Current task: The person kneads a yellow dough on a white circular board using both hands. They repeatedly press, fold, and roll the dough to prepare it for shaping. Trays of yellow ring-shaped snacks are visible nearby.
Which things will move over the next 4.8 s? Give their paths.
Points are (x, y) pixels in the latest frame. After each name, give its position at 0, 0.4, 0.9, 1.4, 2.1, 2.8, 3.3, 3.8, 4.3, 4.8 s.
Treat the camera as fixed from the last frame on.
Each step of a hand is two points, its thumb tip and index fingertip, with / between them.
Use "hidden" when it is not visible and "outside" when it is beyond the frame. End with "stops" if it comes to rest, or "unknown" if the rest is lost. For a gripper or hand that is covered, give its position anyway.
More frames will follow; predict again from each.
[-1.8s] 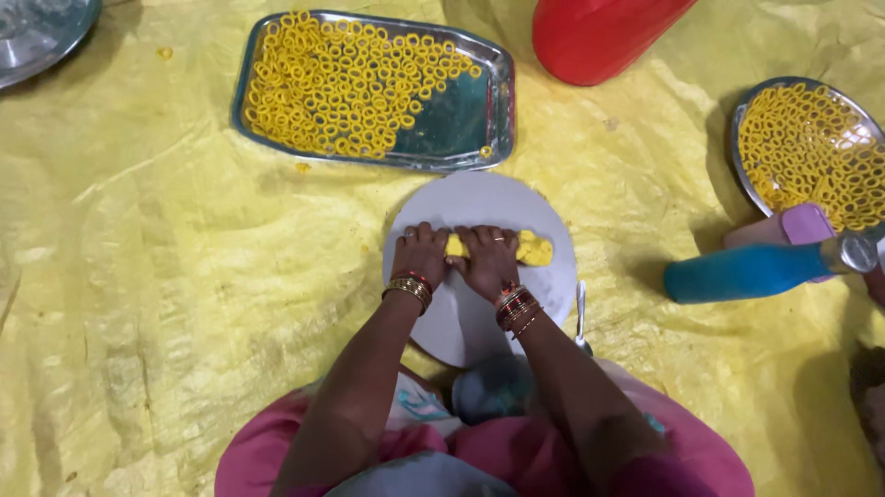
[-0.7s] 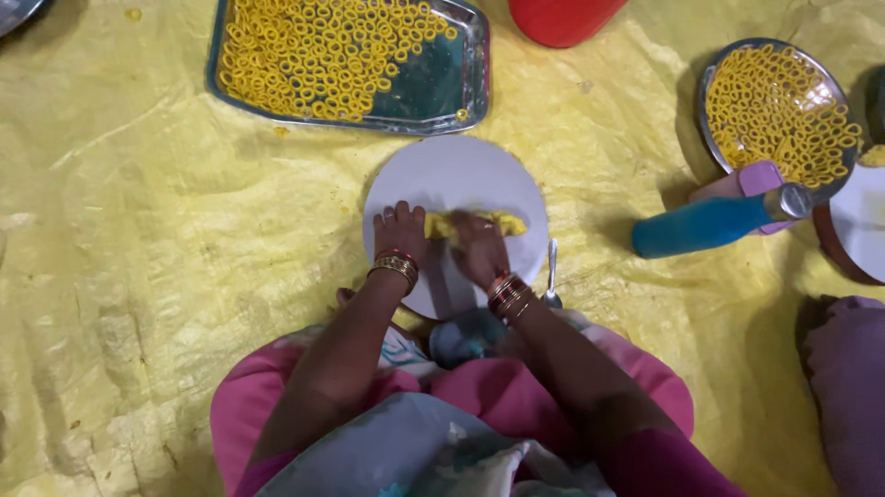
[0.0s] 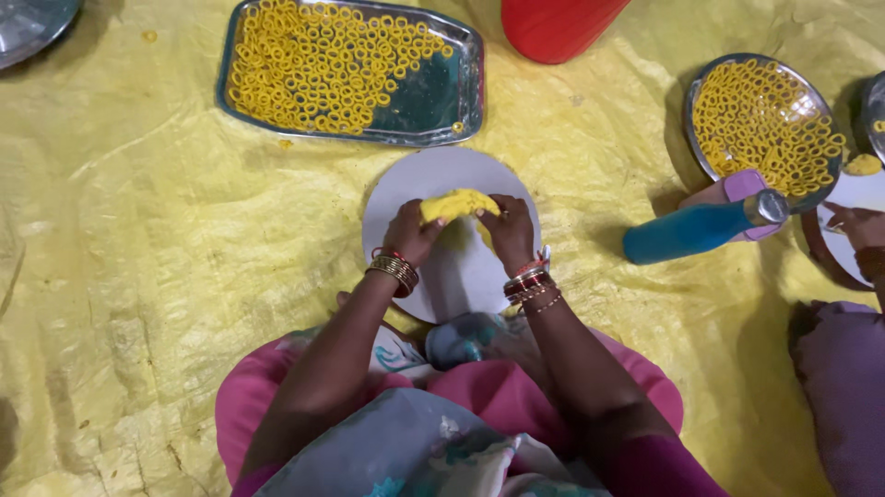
yellow dough lump: (455, 206) (447, 199) (484, 213) (470, 213) (477, 236) (469, 232) (476, 268) (465, 241) (467, 233) (471, 228)
left hand: (449, 218)/(428, 202) (480, 227)/(452, 182) (474, 223)/(508, 208) (462, 238)/(501, 206) (506, 265)/(508, 247) (477, 266)/(479, 176) (486, 270)/(508, 243) (493, 256)/(472, 224) (450, 239)/(472, 189) (426, 191)/(506, 219)
right hand: (478, 213)/(489, 196) (484, 218)/(475, 190) (502, 210)/(491, 132) (531, 178)/(493, 108) (446, 200)/(460, 196) (473, 197)/(453, 172) (457, 233)/(441, 203) (459, 167)/(451, 173) (475, 185)/(476, 142) (523, 200)/(485, 137)

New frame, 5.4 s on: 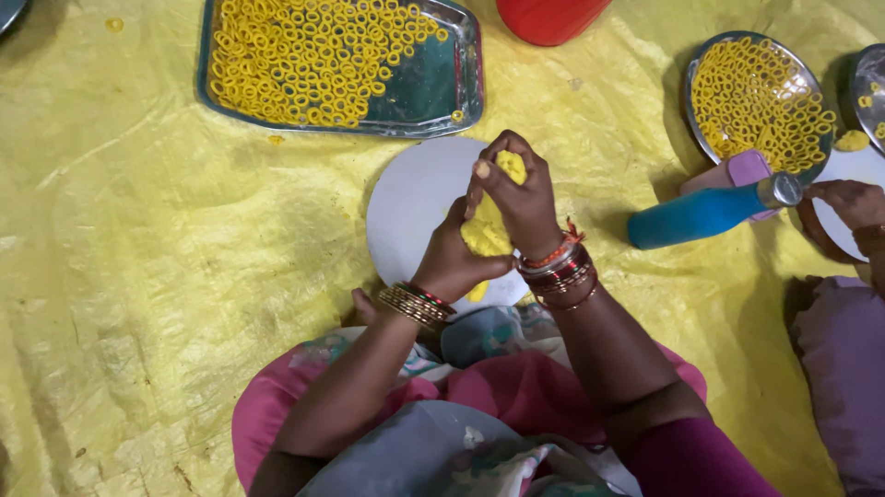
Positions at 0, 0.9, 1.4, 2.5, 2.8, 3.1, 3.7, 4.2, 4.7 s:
yellow dough lump: (489, 225) (471, 212) (493, 206) (483, 171) (472, 150) (498, 164) (516, 199) (487, 176) (479, 182)
left hand: (515, 260)/(488, 201) (450, 245)/(508, 218) (483, 279)/(515, 250) (481, 225)/(446, 167) (487, 234)/(454, 172) (497, 275)/(507, 234) (503, 279)/(511, 243) (499, 249)/(477, 224) (461, 223)/(439, 207)
right hand: (478, 166)/(485, 167) (492, 243)/(450, 157) (516, 247)/(458, 153) (486, 133)/(483, 134) (509, 135)/(495, 103) (567, 164)/(490, 100) (497, 252)/(477, 192) (457, 184)/(475, 158) (463, 187)/(477, 162)

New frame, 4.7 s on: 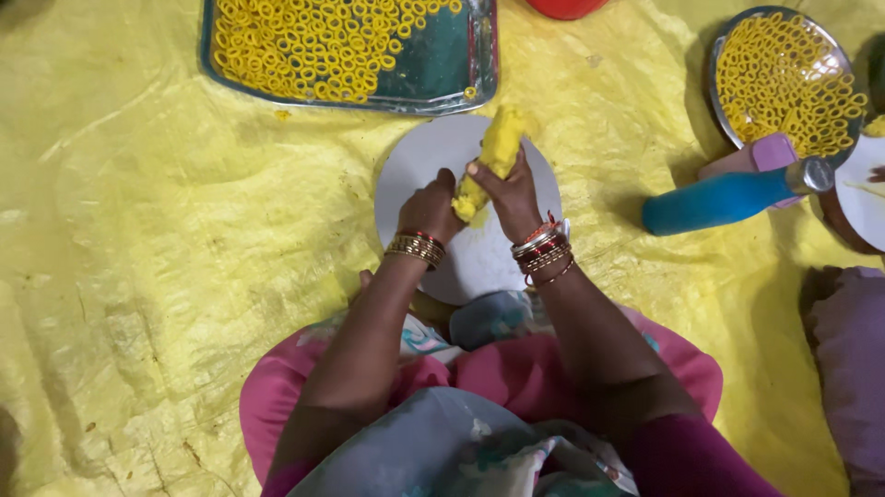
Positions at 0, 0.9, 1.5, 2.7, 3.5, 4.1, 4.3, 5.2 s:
yellow dough lump: (489, 163) (457, 225) (459, 219) (446, 241) (469, 168) (460, 228) (460, 217) (463, 212)
left hand: (469, 205)/(447, 189) (448, 257)/(448, 194) (451, 244)/(442, 202) (418, 272)/(431, 230) (414, 262)/(405, 198) (412, 276)/(400, 191) (414, 276)/(401, 190) (415, 268)/(403, 186)
right hand: (473, 168)/(488, 142) (449, 246)/(452, 201) (453, 243)/(453, 203) (445, 260)/(446, 221) (449, 182)/(469, 153) (437, 246)/(456, 212) (437, 233)/(458, 204) (443, 224)/(460, 196)

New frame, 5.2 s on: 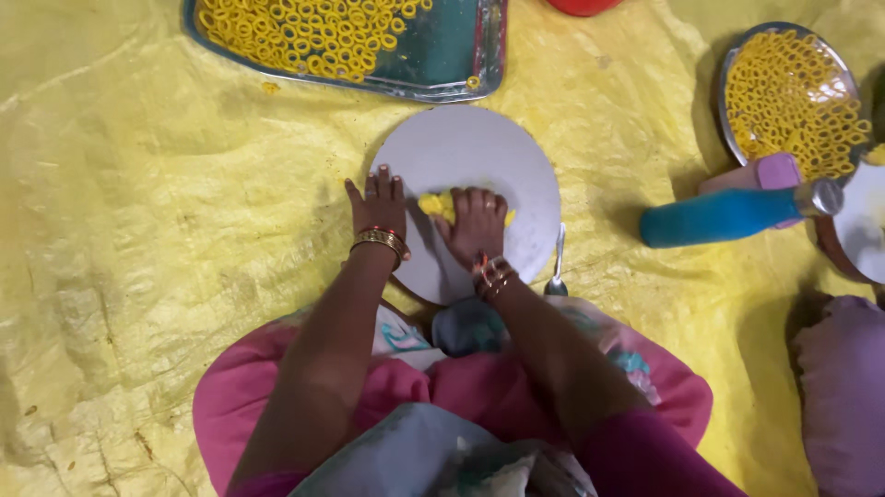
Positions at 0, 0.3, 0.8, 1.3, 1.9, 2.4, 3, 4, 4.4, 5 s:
yellow dough lump: (458, 207) (468, 191) (478, 195) (478, 195) (478, 195) (465, 187) (464, 164) (511, 172) (483, 216) (473, 195)
left hand: (403, 262)/(397, 175) (398, 206)/(386, 163) (365, 155)/(366, 156) (445, 121)/(428, 130) (419, 149)/(430, 164) (392, 223)/(384, 196) (407, 266)/(398, 201) (397, 275)/(394, 194) stops
right hand: (436, 218)/(456, 191) (476, 202)/(482, 171) (503, 191)/(495, 180) (601, 180)/(590, 163) (526, 184)/(517, 170) (462, 209)/(470, 162) (442, 161)/(463, 158) (490, 164)/(516, 167) (456, 228)/(481, 201) (438, 182)/(453, 185)

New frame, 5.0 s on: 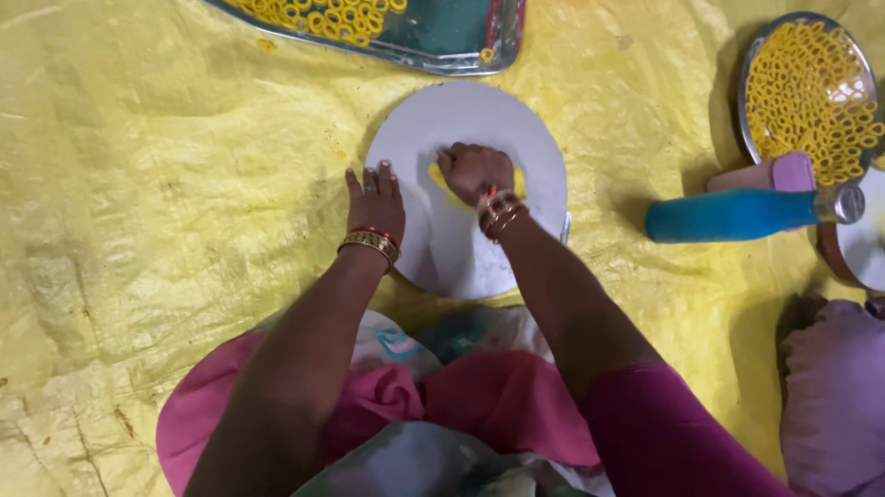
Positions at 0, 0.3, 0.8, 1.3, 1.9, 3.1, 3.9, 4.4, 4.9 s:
yellow dough lump: (474, 177) (472, 199) (454, 182) (450, 190) (450, 194) (441, 218) (428, 214) (424, 210) (438, 213)
left hand: (393, 254)/(392, 173) (397, 242)/(395, 165) (431, 231)/(428, 164) (461, 234)/(422, 202) (466, 243)/(424, 208) (445, 216)/(447, 178) (406, 182)/(405, 177) (426, 180)/(406, 158) (435, 222)/(434, 181)
right hand: (438, 160)/(454, 163) (446, 199)/(465, 182) (458, 213)/(453, 199) (439, 187)/(462, 145) (450, 153)/(465, 156) (454, 213)/(449, 168) (428, 187)/(436, 175) (439, 196)/(440, 173) (455, 216)/(458, 177)

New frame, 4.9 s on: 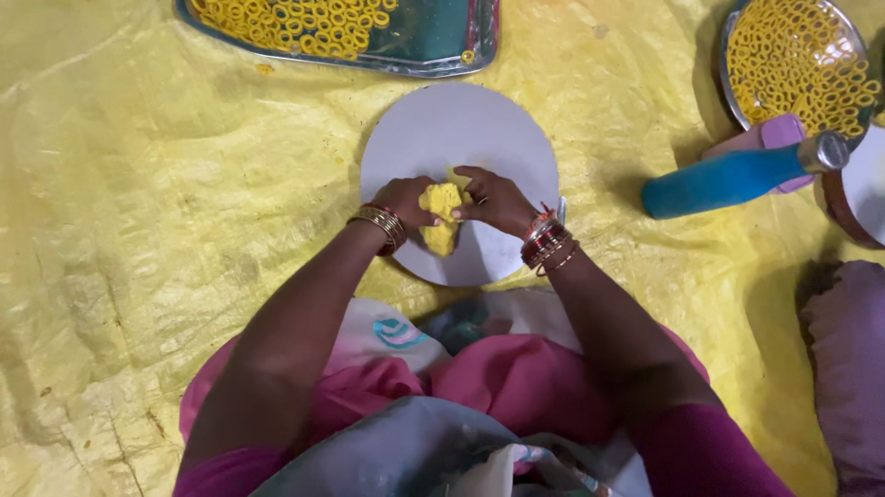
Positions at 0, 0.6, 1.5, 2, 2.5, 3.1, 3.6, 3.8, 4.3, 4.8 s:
yellow dough lump: (441, 214) (442, 212) (437, 225) (447, 219) (445, 212) (456, 196) (444, 214) (445, 221) (449, 206) (450, 197)
left hand: (440, 224)/(435, 185) (430, 203)/(428, 183) (441, 236)/(433, 200) (441, 214)/(435, 193) (441, 194)/(428, 187) (440, 206)/(446, 175) (430, 256)/(441, 181) (433, 255)/(439, 187) (445, 230)/(433, 196) (448, 213)/(429, 188)
right hand: (457, 215)/(458, 178) (451, 203)/(456, 183) (453, 221)/(445, 192) (456, 212)/(452, 186) (454, 199)/(461, 193) (484, 191)/(483, 179) (451, 232)/(453, 181) (441, 257)/(448, 189) (453, 223)/(454, 193) (453, 195)/(461, 190)

